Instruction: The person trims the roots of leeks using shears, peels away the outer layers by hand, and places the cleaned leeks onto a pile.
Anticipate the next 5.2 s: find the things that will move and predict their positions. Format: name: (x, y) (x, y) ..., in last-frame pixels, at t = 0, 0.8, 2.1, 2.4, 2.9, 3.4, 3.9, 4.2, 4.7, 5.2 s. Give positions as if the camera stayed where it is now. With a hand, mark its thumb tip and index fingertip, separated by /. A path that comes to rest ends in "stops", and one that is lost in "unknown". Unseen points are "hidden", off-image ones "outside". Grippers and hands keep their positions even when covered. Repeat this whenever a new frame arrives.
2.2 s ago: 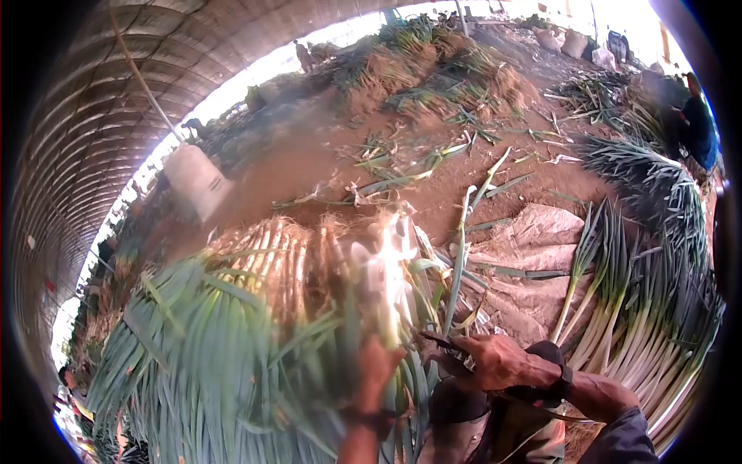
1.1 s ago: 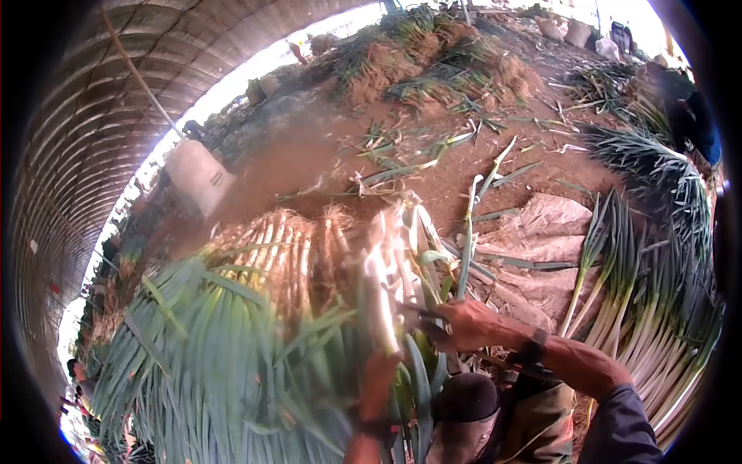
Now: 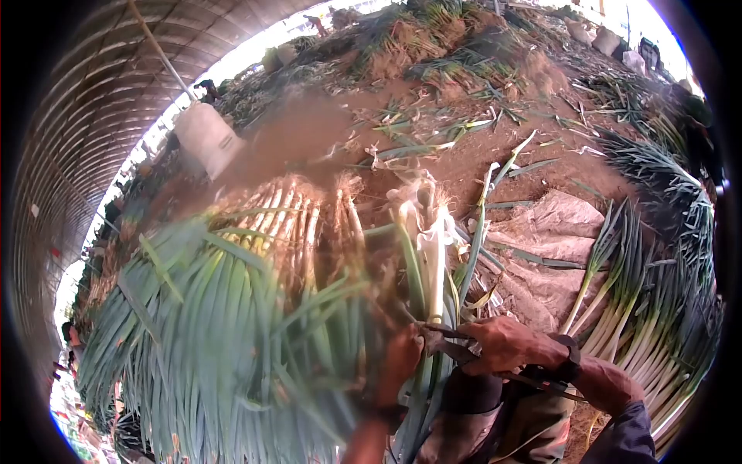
dark metal shears: (446, 341) (432, 344) (433, 359) (423, 338) (426, 337) (413, 315) (404, 291) (437, 361) (460, 344) (476, 320)
bunch of white-stemmed leeks: (417, 307) (397, 310) (393, 315) (392, 314) (379, 318) (380, 325) (379, 321) (369, 321) (376, 336) (396, 309)
left hand: (422, 338)/(420, 335) (387, 319)/(377, 318) (393, 336)/(373, 324) (403, 338)/(381, 330) (391, 342)/(367, 341) (393, 353)/(370, 356) (385, 351)/(385, 344) (374, 348)/(377, 350) (383, 381)/(375, 380) (408, 337)/(388, 330)
right hand: (468, 373)/(461, 338) (451, 375)/(451, 343) (446, 388)/(452, 362) (437, 367)/(447, 343) (435, 366)/(442, 340) (420, 341)/(427, 322) (411, 318)/(417, 296) (457, 385)/(445, 355) (477, 376)/(470, 334) (484, 350)/(493, 320)

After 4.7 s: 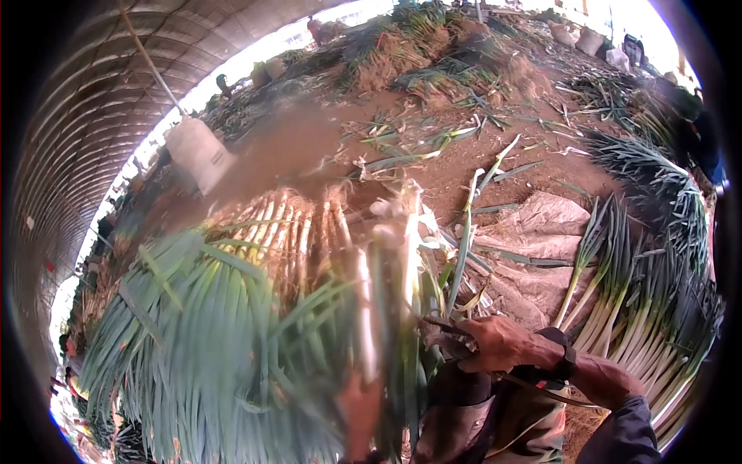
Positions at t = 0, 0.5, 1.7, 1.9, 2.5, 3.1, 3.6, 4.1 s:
dark metal shears: (446, 338) (462, 316) hidden hidden hidden hidden hidden hidden
bunch of white-stemmed leeks: (368, 336) (385, 311) (362, 293) (371, 298) (381, 291) (405, 260) (396, 278) (408, 304)
left hand: (377, 379)/(369, 379) (398, 336)/(379, 331) (371, 314)/(349, 303) (383, 315)/(361, 309) (385, 313)/(376, 309) (401, 305)/(395, 278) (406, 338)/(400, 329) (409, 369)/(392, 347)
right hand: (464, 368)/(455, 328) (470, 344)/(478, 316) (442, 328)/(450, 319) (408, 310)/(419, 309) (404, 296)/(414, 282) (409, 295)/(396, 288) (409, 324)/(405, 314) (414, 231)/(416, 208)

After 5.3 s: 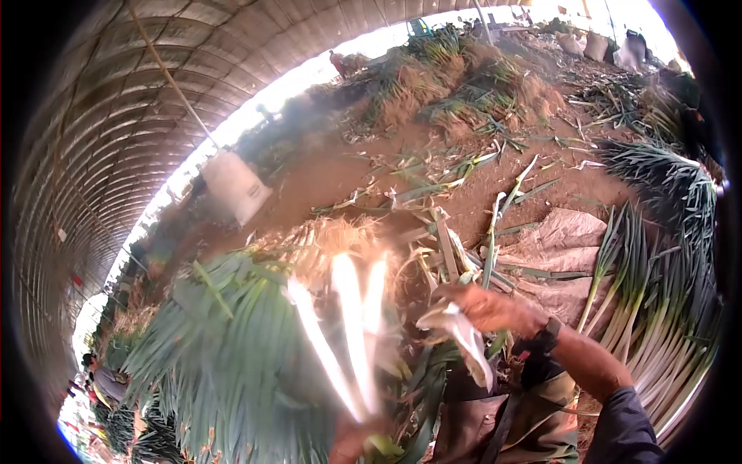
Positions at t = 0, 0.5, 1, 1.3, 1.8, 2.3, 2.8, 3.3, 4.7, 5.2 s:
bunch of white-stemmed leeks: (354, 377) (367, 368) (342, 421) (331, 412) (342, 401) (367, 390) (406, 378) (409, 379) (415, 373) (370, 378)
peeled outer leek layers: (454, 331) (410, 339) (447, 270) (432, 201) (369, 212) (379, 224) stops
left hand: (385, 421)/(382, 402) (383, 426)/(393, 422) (362, 444)/(367, 434) (349, 453)/(359, 447) (362, 438)/(361, 421) (385, 430)/(374, 409) (409, 426)/(400, 425) (422, 421)/(404, 418) (421, 423)/(412, 405) (387, 416)/(389, 410)
right hand: (451, 318)/(430, 304) (396, 308)/(394, 310) (448, 195)/(456, 197) (445, 128)/(444, 119) (420, 233)/(407, 225) (394, 300)/(393, 276) (434, 229)/(434, 222) (375, 322)/(386, 303) (440, 248)/(439, 243) (438, 309)/(432, 295)

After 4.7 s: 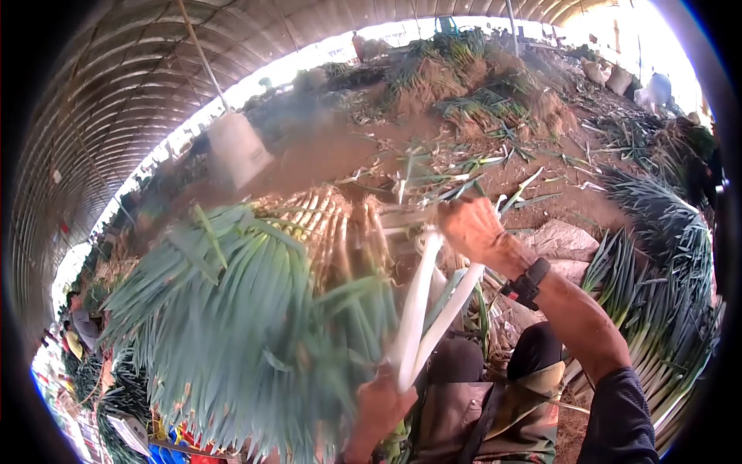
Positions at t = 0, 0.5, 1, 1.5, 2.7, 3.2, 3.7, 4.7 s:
bunch of white-stemmed leeks: (415, 342) (366, 343) (406, 343) (420, 344) (446, 305) (479, 265) (546, 195) (583, 179)
left hand: (411, 397)/(405, 377) (381, 385)/(381, 380) (416, 374)/(400, 359) (380, 356)/(394, 342) (382, 382)/(375, 375) (348, 384)/(340, 376) (357, 386)/(346, 372) (373, 349)/(369, 351)
right hand: (455, 221)/(455, 217) (446, 280)/(442, 265) (421, 308)/(383, 305) (433, 302)/(425, 302) (503, 241)/(488, 241) (548, 191)/(533, 188) (614, 174)/(607, 157) (651, 174)/(648, 155)

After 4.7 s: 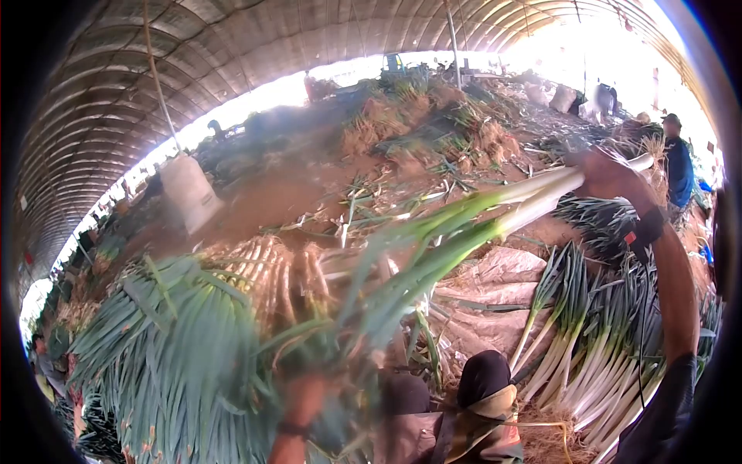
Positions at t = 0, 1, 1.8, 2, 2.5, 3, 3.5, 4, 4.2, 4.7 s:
dark metal shears: hidden hidden hidden hidden hidden (399, 355) (388, 320) (398, 322) (399, 318) (403, 328)
bunch of white-stemmed leeks: (504, 211) (618, 237) hidden hidden hidden hidden hidden hidden hidden hidden
leek with roots: hidden hidden (324, 320) (324, 320) (324, 320) (322, 312) (321, 304) (330, 293) (353, 299) (367, 304)
leek with roots: hidden hidden hidden hidden (305, 315) (308, 307) (312, 299) (315, 291) (339, 306) (328, 313)
loose green leek leaf: hidden hidden (396, 325) (396, 325) (387, 332) (354, 272) hidden hidden hidden hidden
left hand: (319, 390)/(316, 393) (330, 380)/(325, 371) (364, 392)/(357, 383) (380, 390)/(362, 375) (363, 372)/(355, 367) (326, 271)/(316, 260) (328, 321)/(305, 311) (338, 321)/(307, 311) (352, 338)/(333, 320) (316, 337)/(310, 317)
right hand: (578, 193)/(574, 174) (619, 291)/(623, 289) (466, 354)/(464, 338) (419, 378)/(407, 354) (413, 392)/(403, 369) (407, 375)/(404, 348) (394, 335)/(400, 323) (406, 343)/(410, 319) (410, 340)/(412, 319) (411, 349)/(412, 329)

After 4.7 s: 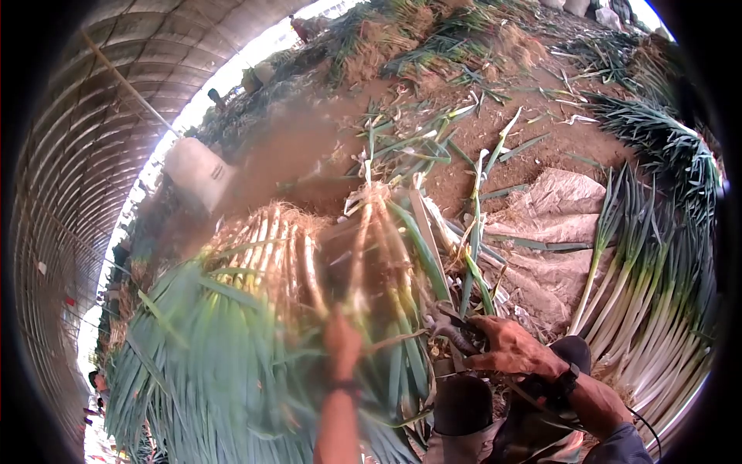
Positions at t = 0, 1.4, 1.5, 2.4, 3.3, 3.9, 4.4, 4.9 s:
dark metal shears: (457, 329) (443, 339) (444, 335) (427, 318) (416, 312) (430, 352) (418, 367) (407, 346)
leek with roots: (402, 299) (393, 289) (393, 287) (388, 310) (385, 307) (389, 326) stops
leek with roots: (357, 296) (357, 309) stops
left hand: (349, 327)/(337, 303) (413, 301)/(396, 296) (413, 299)/(401, 298) (426, 348)/(413, 339) (418, 334)/(406, 328) (400, 352)/(386, 336) (360, 336)/(348, 323) (373, 330)/(351, 320)
right hand: (469, 365)/(469, 326) (455, 370)/(456, 332) (455, 366)/(452, 329) (441, 343)/(435, 306) (430, 338)/(415, 304) (456, 382)/(447, 341) (435, 394)/(425, 359) (419, 373)/(411, 336)

